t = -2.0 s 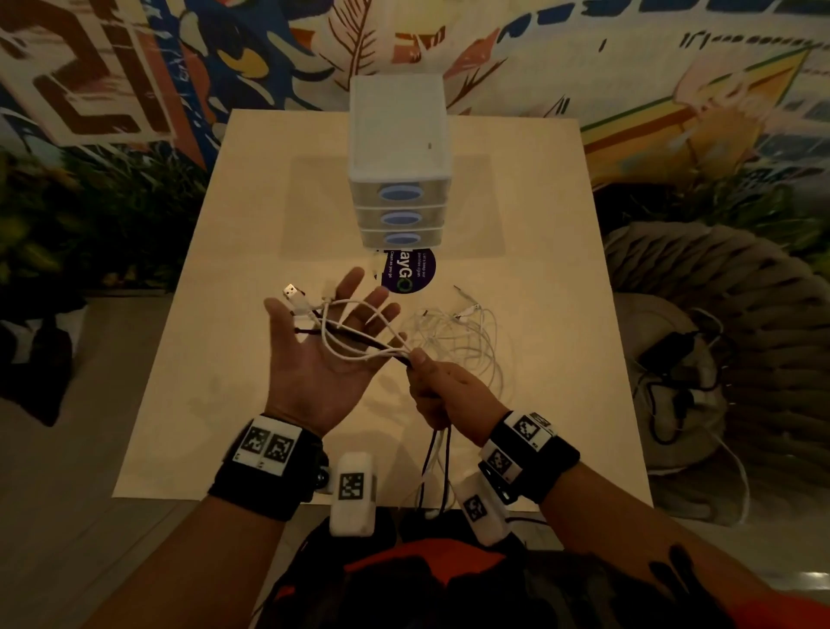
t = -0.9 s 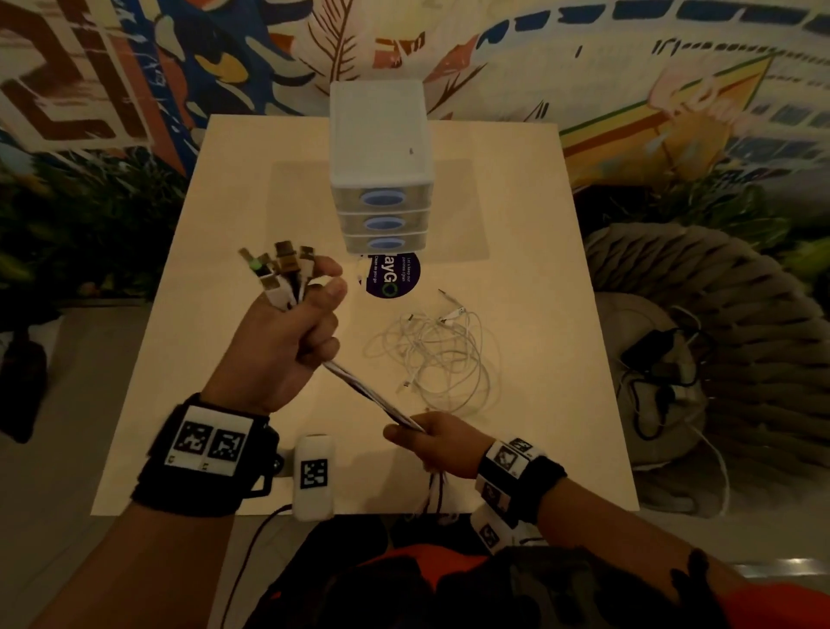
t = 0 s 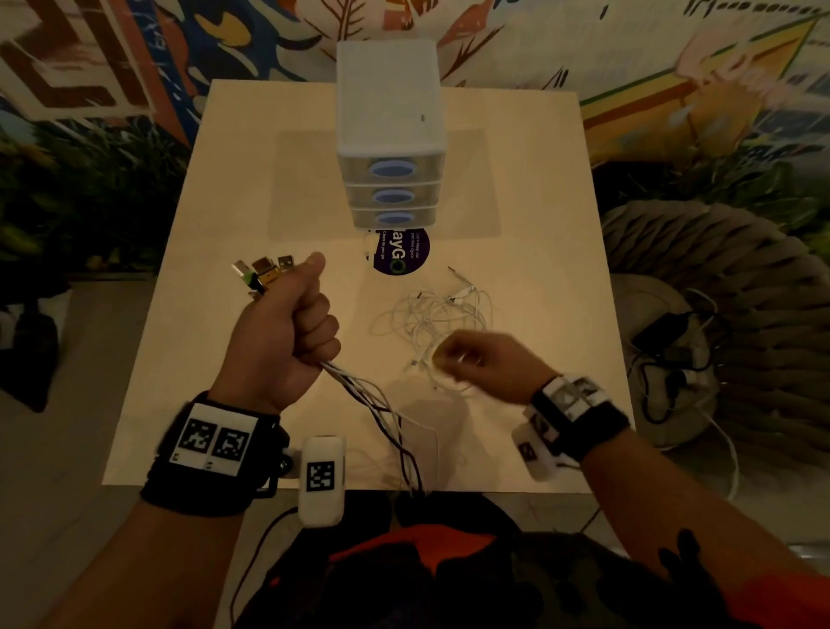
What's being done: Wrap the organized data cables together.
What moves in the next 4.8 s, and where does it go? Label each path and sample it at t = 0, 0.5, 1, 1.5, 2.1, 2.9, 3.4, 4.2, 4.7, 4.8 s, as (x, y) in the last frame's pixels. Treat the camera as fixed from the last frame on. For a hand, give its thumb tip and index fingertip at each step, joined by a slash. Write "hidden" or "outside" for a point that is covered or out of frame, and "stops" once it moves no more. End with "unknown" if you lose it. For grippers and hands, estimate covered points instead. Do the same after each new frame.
bundle of black and white data cables: (353, 386) (337, 406) (337, 399) (378, 383) (370, 380) (362, 380) (369, 376) (355, 374) stops
white USB cable: (441, 324) (449, 331) (436, 301) (456, 309) (450, 320) (436, 320) (408, 333) (401, 323) stops
left hand: (317, 261)/(288, 308) (319, 301)/(280, 341) (342, 298)/(311, 330) (426, 287)/(427, 299) (417, 301)/(416, 325) (385, 297)/(362, 319) (388, 279)/(409, 301) (363, 277)/(369, 301) (363, 297)/(349, 311) (361, 301)/(346, 312)
right hand: (436, 363)/(436, 359) (460, 295)/(459, 284) (462, 268)/(465, 263) (455, 290)/(458, 285) (441, 303)/(435, 266) (455, 298)/(454, 286) (401, 346)/(397, 318) (423, 330)/(421, 325) (420, 323)/(408, 322) (420, 319)/(408, 309)

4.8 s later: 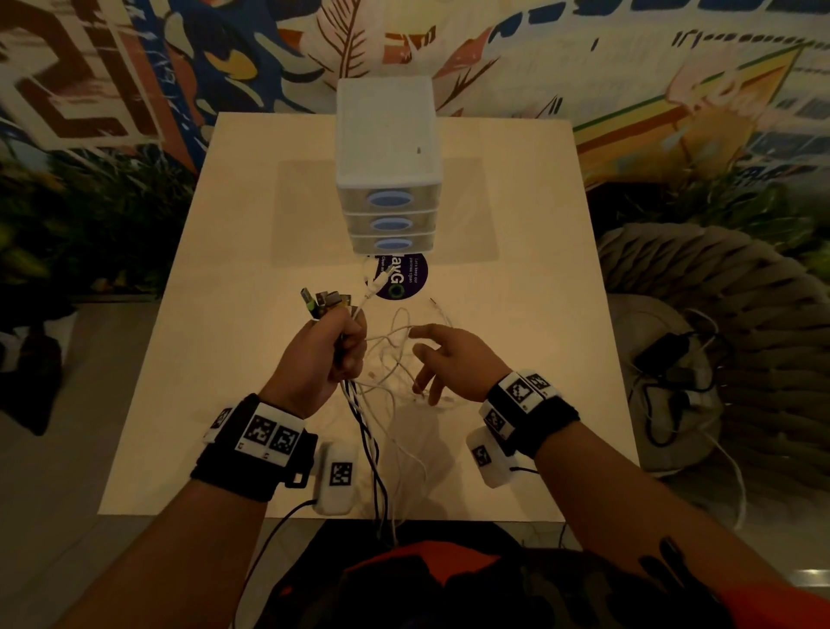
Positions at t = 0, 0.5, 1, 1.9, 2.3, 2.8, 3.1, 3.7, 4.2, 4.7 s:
bundle of black and white data cables: (354, 405) (357, 406) (321, 408) (343, 417) (362, 430) (362, 409) (354, 410) (345, 408) (332, 410) (317, 403)
white USB cable: (394, 354) (406, 348) (422, 338) (433, 341) (438, 337) (435, 328) (428, 326) (436, 331) (437, 338) (433, 321)
left hand: (358, 330)/(343, 342) (359, 333)/(343, 344) (351, 310)/(360, 337) (388, 343)/(370, 352) (429, 353)/(412, 360) (393, 305)/(406, 325) (387, 312)/(392, 317) (371, 312)/(372, 324) (348, 320)/(366, 326) (330, 314)/(345, 329)
right hand: (417, 346)/(406, 335) (418, 330)/(408, 322) (432, 315)/(435, 324) (440, 308)/(440, 312) (444, 302)/(432, 304) (393, 378)/(394, 363) (402, 366)/(395, 363) (421, 365)/(411, 369) (464, 310)/(468, 295) (466, 288)/(455, 302)

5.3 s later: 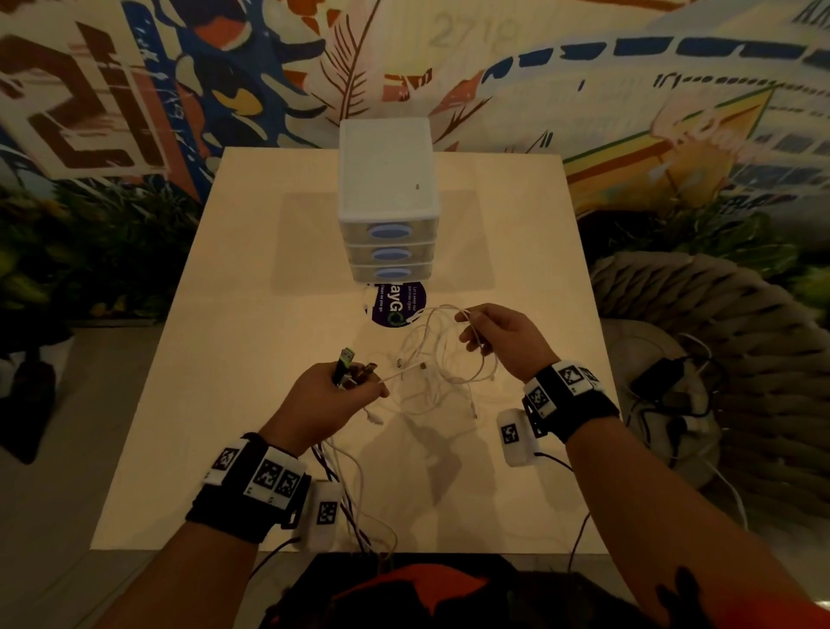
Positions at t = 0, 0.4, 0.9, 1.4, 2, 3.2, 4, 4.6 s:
bundle of black and white data cables: (322, 454) (327, 452) (345, 444) (345, 437) (340, 446) (331, 444) (336, 447) (324, 433)
white USB cable: (438, 342) (437, 343) (425, 363) (446, 320) (415, 341) (451, 304) (438, 322) (441, 347)
left hand: (380, 383)/(384, 391) (378, 367)/(372, 357) (406, 349)/(402, 361) (392, 332)/(394, 347) (407, 354)/(406, 360) (377, 342)/(377, 353) (358, 331)/(377, 338) (324, 318)/(348, 324)
right hand: (475, 312)/(458, 321) (459, 311)/(457, 313) (437, 323)/(430, 317) (465, 319)/(485, 303) (428, 291)/(426, 313) (461, 283)/(456, 293) (471, 317)/(471, 332) (463, 359)/(471, 373)

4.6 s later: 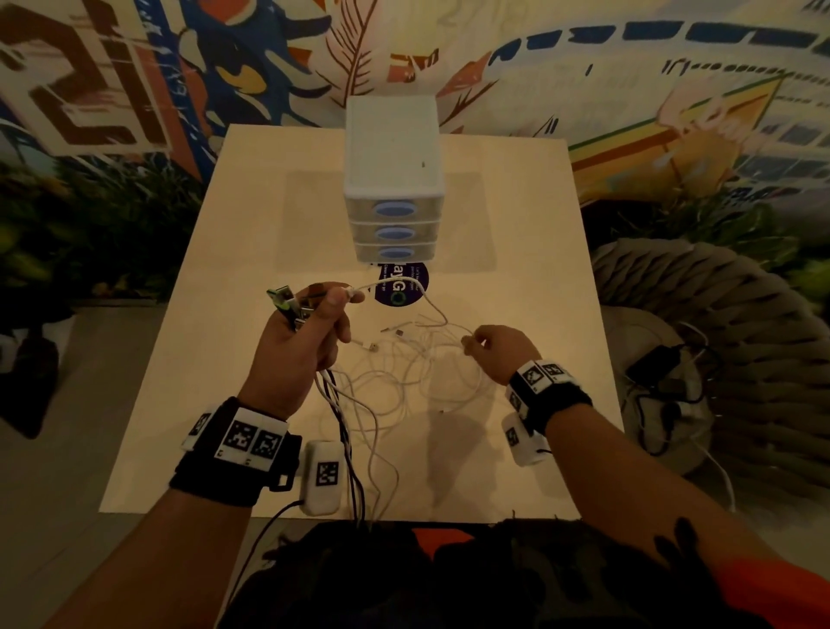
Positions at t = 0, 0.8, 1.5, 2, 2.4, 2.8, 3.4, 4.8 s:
bundle of black and white data cables: (331, 396) (350, 411) (329, 423) (285, 416) (242, 416) (237, 421) (272, 449) (309, 352)
white USB cable: (444, 322) (431, 264) (390, 311) (423, 336) (433, 406) (383, 422) (350, 463) hidden
left hand: (332, 284)/(355, 293) (403, 318)/(410, 311) (379, 319)/(387, 324) (300, 285)/(316, 301) (215, 271)/(242, 280) (218, 275)/(245, 285) (328, 316)/(342, 324) (227, 177)/(267, 186)
right hand: (465, 337)/(472, 351) (433, 253)/(425, 282) (382, 355)/(378, 345) (508, 345)/(480, 337) (562, 460)/(545, 477) (474, 522)/(479, 554) (339, 344)/(323, 363) (341, 398)/(372, 437)

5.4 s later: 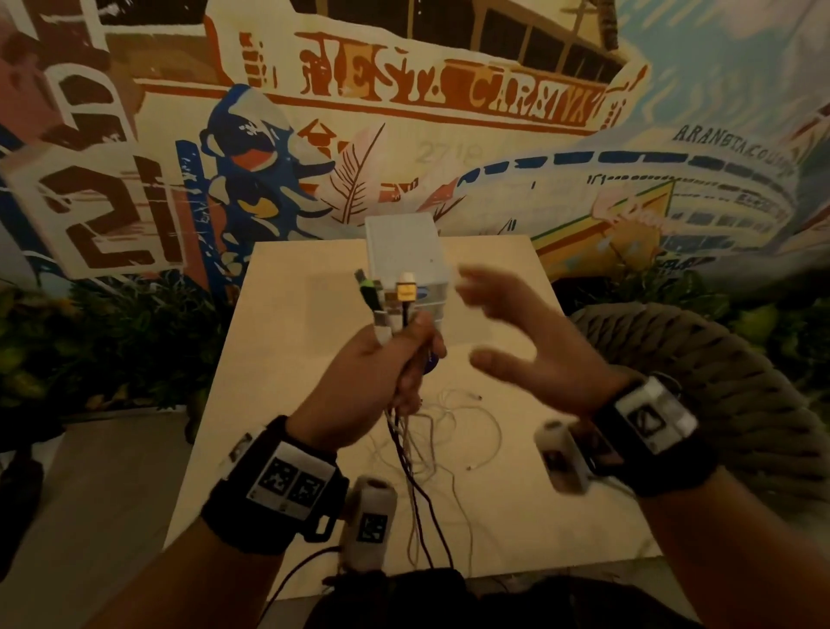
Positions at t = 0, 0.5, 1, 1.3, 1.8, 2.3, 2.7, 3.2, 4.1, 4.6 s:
bundle of black and white data cables: (399, 434) (419, 451) (431, 444) (429, 409) (372, 405) (382, 452) (367, 464) (334, 494) (378, 453) (388, 445)
thin white cable: (447, 428) (447, 428) (447, 428) (447, 428) (447, 428) (447, 428) (447, 428) (405, 429) (434, 375) (470, 373)
left hand: (425, 313)/(440, 357) (442, 376)/(431, 349) (447, 358)/(437, 333) (435, 267)/(434, 319) (281, 249)/(283, 302) (346, 292)/(328, 341) (349, 328)/(334, 375) (333, 386)/(294, 438) (375, 353)/(393, 363) (411, 345)/(417, 372)
right hand: (463, 357)/(461, 277) (357, 315)/(367, 329) (396, 313)/(373, 308) (396, 352)/(378, 330) (458, 489)/(497, 511) (485, 563)/(508, 583) (491, 465)/(493, 464) (390, 410)/(394, 397) (412, 355)/(407, 351) (436, 369)/(430, 334)

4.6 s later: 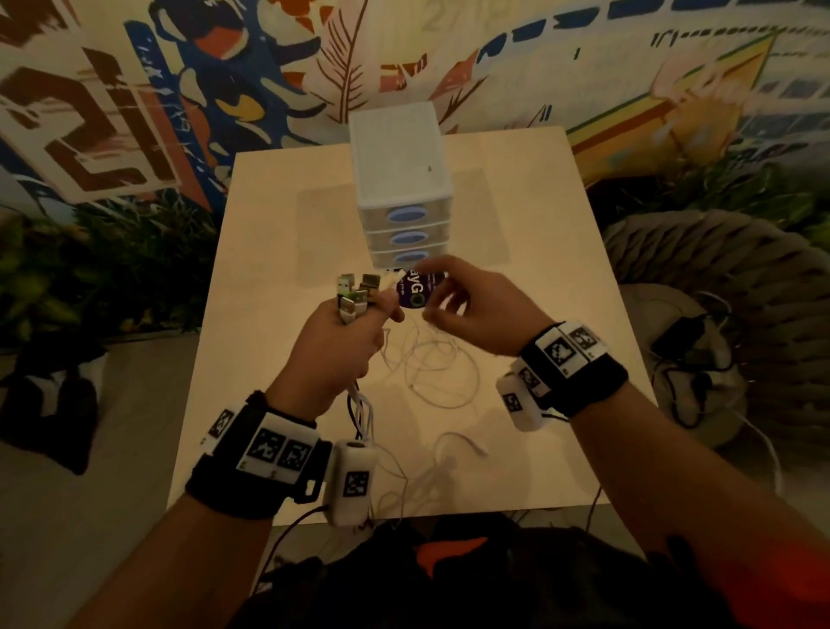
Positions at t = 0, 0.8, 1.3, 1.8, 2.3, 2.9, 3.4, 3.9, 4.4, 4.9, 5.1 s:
bundle of black and white data cables: (359, 409) (336, 408) (358, 423) (362, 414) (354, 416) (347, 428) (330, 416) (319, 411) (317, 404) (324, 404) (333, 401)
thin white cable: (428, 357) (402, 328) (412, 325) (417, 360) (426, 359) (453, 360) (445, 355) (462, 375) (481, 367) (440, 357) (425, 336)
left hand: (387, 288)/(395, 321) (347, 302)/(365, 303) (406, 339)/(405, 347) (401, 325)/(406, 342) (381, 330)/(387, 339) (364, 336)/(374, 341) (336, 319)/(347, 321) (299, 302)/(308, 309) (290, 296)/(299, 300) (303, 304)/(312, 304) (314, 303)/(323, 303)
right hand: (424, 313)/(417, 270) (428, 289)/(415, 310) (453, 278)/(435, 300) (435, 359)/(429, 353) (460, 350)/(455, 352) (493, 326)/(494, 315) (476, 360)/(478, 362) (532, 338)/(526, 343) (563, 262)/(547, 263) (504, 348)/(508, 308) (427, 385)/(416, 331)

